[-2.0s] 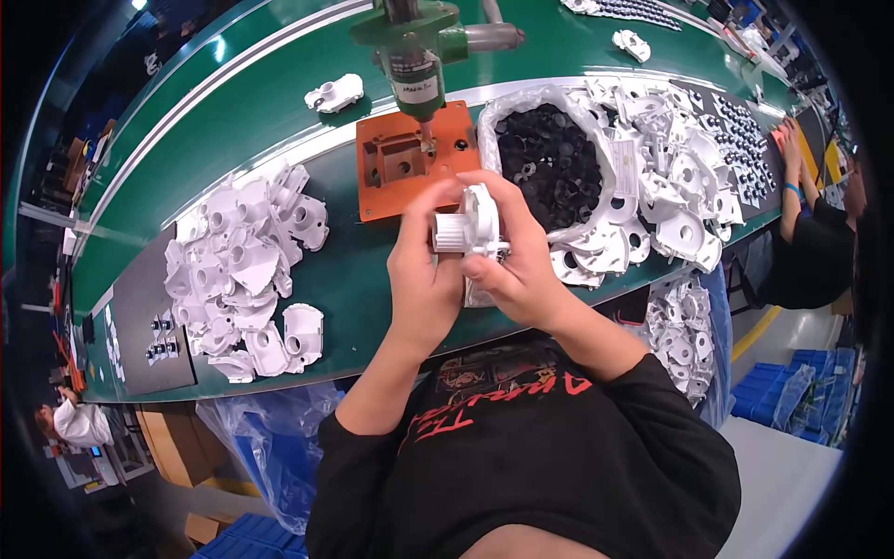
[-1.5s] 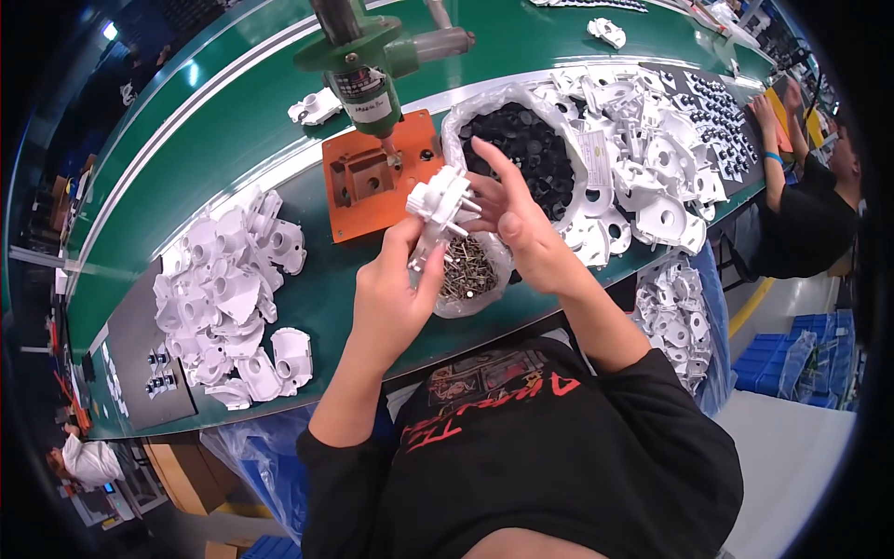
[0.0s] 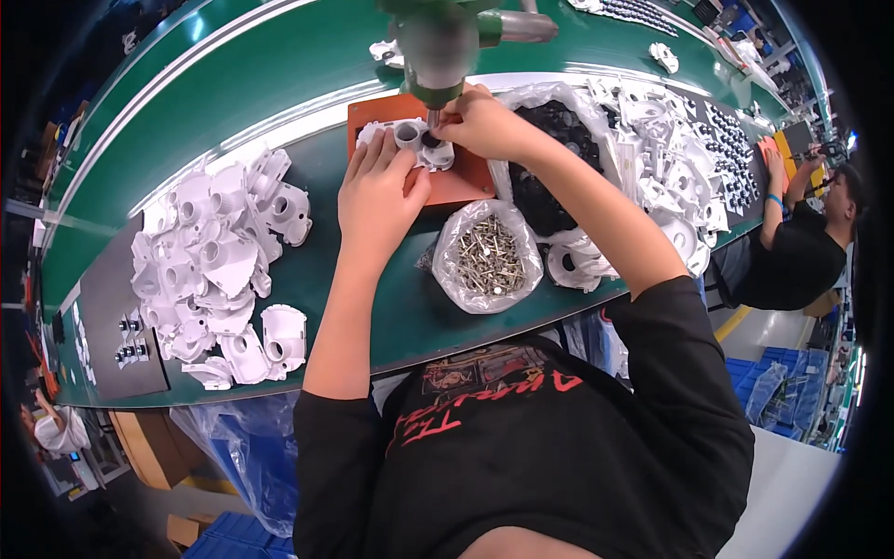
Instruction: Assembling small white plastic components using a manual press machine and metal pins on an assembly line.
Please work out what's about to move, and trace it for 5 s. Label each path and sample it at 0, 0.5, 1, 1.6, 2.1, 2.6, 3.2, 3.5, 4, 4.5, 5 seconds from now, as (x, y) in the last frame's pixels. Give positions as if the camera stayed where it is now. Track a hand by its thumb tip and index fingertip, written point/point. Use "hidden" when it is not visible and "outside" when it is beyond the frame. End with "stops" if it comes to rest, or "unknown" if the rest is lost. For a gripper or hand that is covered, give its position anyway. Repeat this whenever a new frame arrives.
white plastic housing with tube: (409, 143) (407, 143) (407, 143) (407, 142) (407, 142) (408, 141) (409, 141) (410, 141) (413, 139) (435, 137) (425, 132)
metal pin: hidden hidden hidden (487, 236) (467, 176) (448, 128) (437, 128) hidden hidden hidden hidden
metal press lever: (531, 6) (531, 6) (531, 6) (531, 6) (531, 6) (531, 6) outside outside outside outside outside
left hand: (418, 170)/(406, 156) (419, 169)/(407, 153) (419, 168)/(408, 150) (419, 167)/(408, 147) (448, 180)/(407, 145) (446, 175)/(411, 144) unknown
right hand: (433, 133)/(436, 128) (469, 210)/(471, 192) (480, 254)/(482, 244) (497, 235)/(498, 225) (451, 202)/(452, 190) (454, 129)/(449, 113) (439, 132)/(444, 119) (457, 150)/(443, 130) (563, 11)/(547, 1) unknown

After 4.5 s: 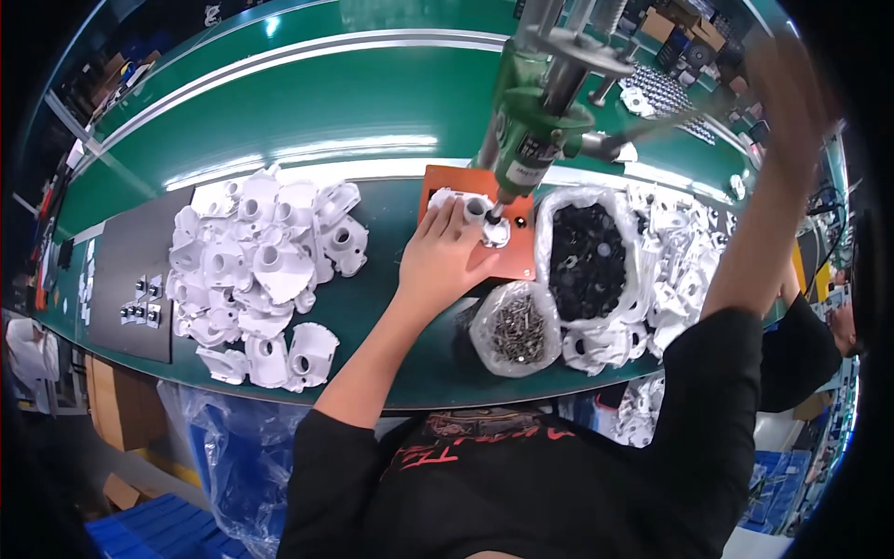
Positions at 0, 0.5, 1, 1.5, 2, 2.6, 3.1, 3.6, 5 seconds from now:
white plastic housing with tube: (474, 215) (461, 208) (423, 163) (597, 143) stops
white plastic housing with tube: (310, 354) (310, 354) (310, 354) (310, 354) (301, 358) (429, 335) (441, 279) (462, 214) (455, 216)
white plastic cover plate: hidden hidden hidden hidden (620, 205) (467, 331) (459, 299) hidden hidden
metal press lever: (670, 122) (628, 93) (567, 98) stops
left hand: (490, 254)/(474, 220) (470, 225)/(443, 195) (429, 173)/(406, 158) (364, 200)/(350, 172) (300, 376)/(297, 355) (432, 313)/(444, 310) (444, 321)/(420, 268) (435, 228)/(439, 218) (463, 256)/(446, 228)

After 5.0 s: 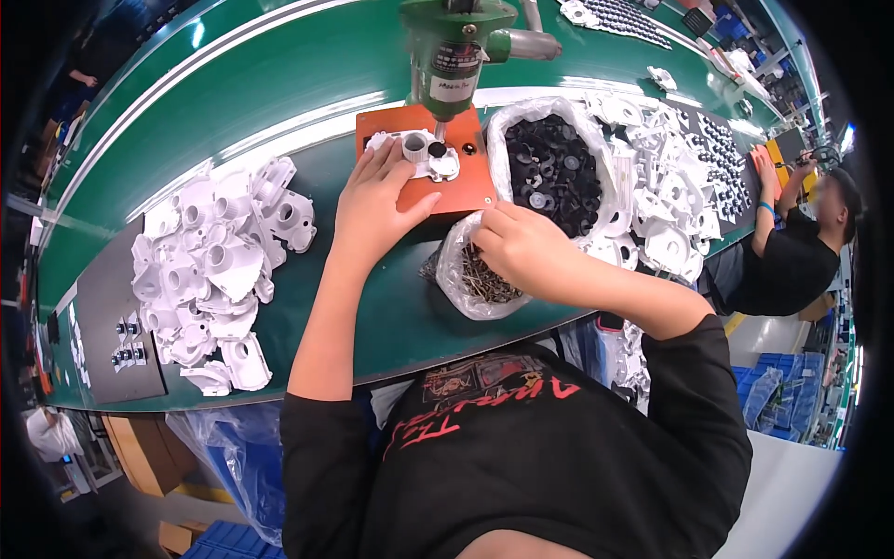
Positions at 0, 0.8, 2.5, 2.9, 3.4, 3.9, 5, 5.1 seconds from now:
white plastic housing with tube: (416, 152) (415, 151) (377, 174) (419, 152) (417, 149) (294, 85) (321, 49) (321, 49)
white plastic cover plate: hidden hidden hidden hidden hidden (295, 82) (323, 46) (323, 46)
white plastic housing with tube: hidden hidden hidden hidden hidden hidden (387, 171) (436, 200)
white plastic cover plate: hidden hidden hidden hidden hidden hidden (553, 194) (525, 207)
small black plastic cap: (437, 150) (437, 150) (437, 150) (437, 150) (424, 134) hidden hidden hidden
metal press lever: (532, 14) (532, 14) (538, 116) outside (532, 8) stops
left hand: (433, 195)/(410, 168) (431, 195)/(408, 167) (443, 189)/(428, 160) (422, 173)/(397, 146) (386, 155)/(388, 120) (282, 109)/(270, 94) (347, 215)/(356, 195) (406, 252)/(393, 227)
right hand: (490, 248)/(484, 237) (446, 138)/(443, 133) (711, 246)/(721, 211) outside (596, 2)/(584, 4) (638, 205)/(650, 186) (579, 215)/(551, 146) (560, 223)/(517, 154)

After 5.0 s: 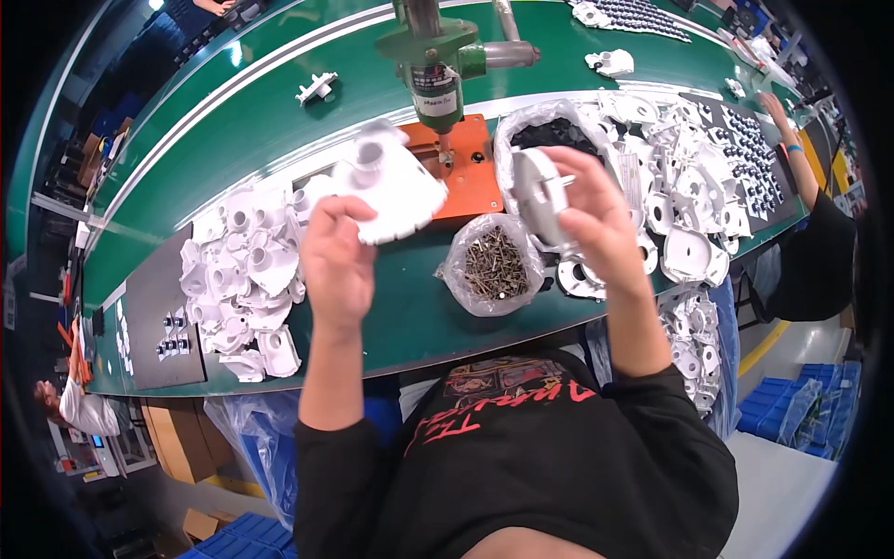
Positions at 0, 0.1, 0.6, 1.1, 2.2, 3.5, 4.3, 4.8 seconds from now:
white plastic housing with tube: (383, 182) (424, 204) (446, 250) (425, 230) (426, 165) stops
white plastic cover plate: (539, 193) (509, 206) (467, 257) (449, 244) hidden hidden hidden hidden
small black plastic cap: hidden hidden hidden hidden (547, 169) hidden (448, 159) (448, 159)
left hand: (349, 220)/(359, 204) (398, 249)/(389, 229) (444, 257)/(433, 218) (451, 264)/(422, 239) (435, 191)/(420, 166) (440, 187)/(420, 163) unknown
right hand: (561, 210)/(539, 148) (537, 219)/(505, 158) (460, 300)/(461, 198) (458, 290)/(454, 182) (557, 165)/(543, 156) (458, 188)/(445, 149) (489, 264)/(488, 254) (505, 230)/(507, 223)

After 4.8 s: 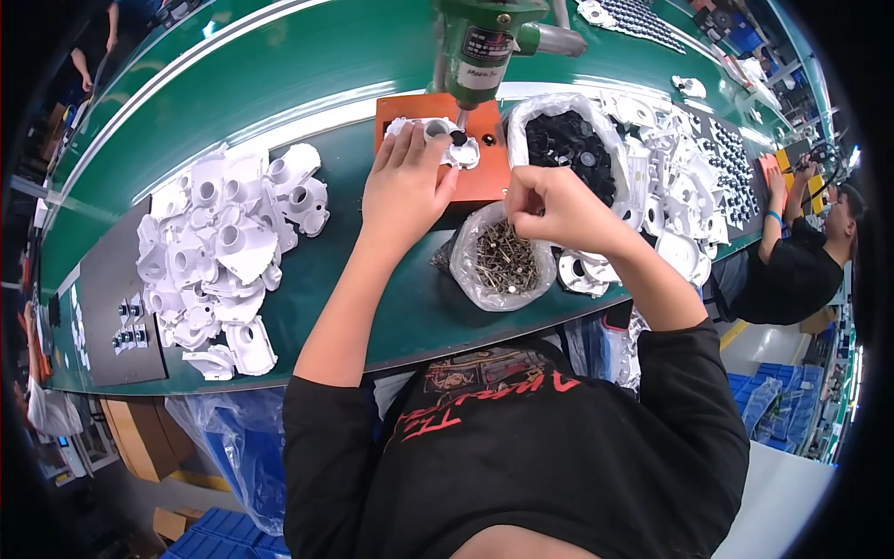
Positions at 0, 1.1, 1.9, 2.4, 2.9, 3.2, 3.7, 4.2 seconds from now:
metal pin: (511, 221) (470, 126) stops
right hand: (519, 219)/(522, 213) (475, 123)/(466, 106) (468, 131)/(470, 125) (479, 127)/(474, 112) (481, 134)/(475, 125) (481, 126)/(479, 121) (474, 119)/(462, 104) (470, 120)/(461, 106)

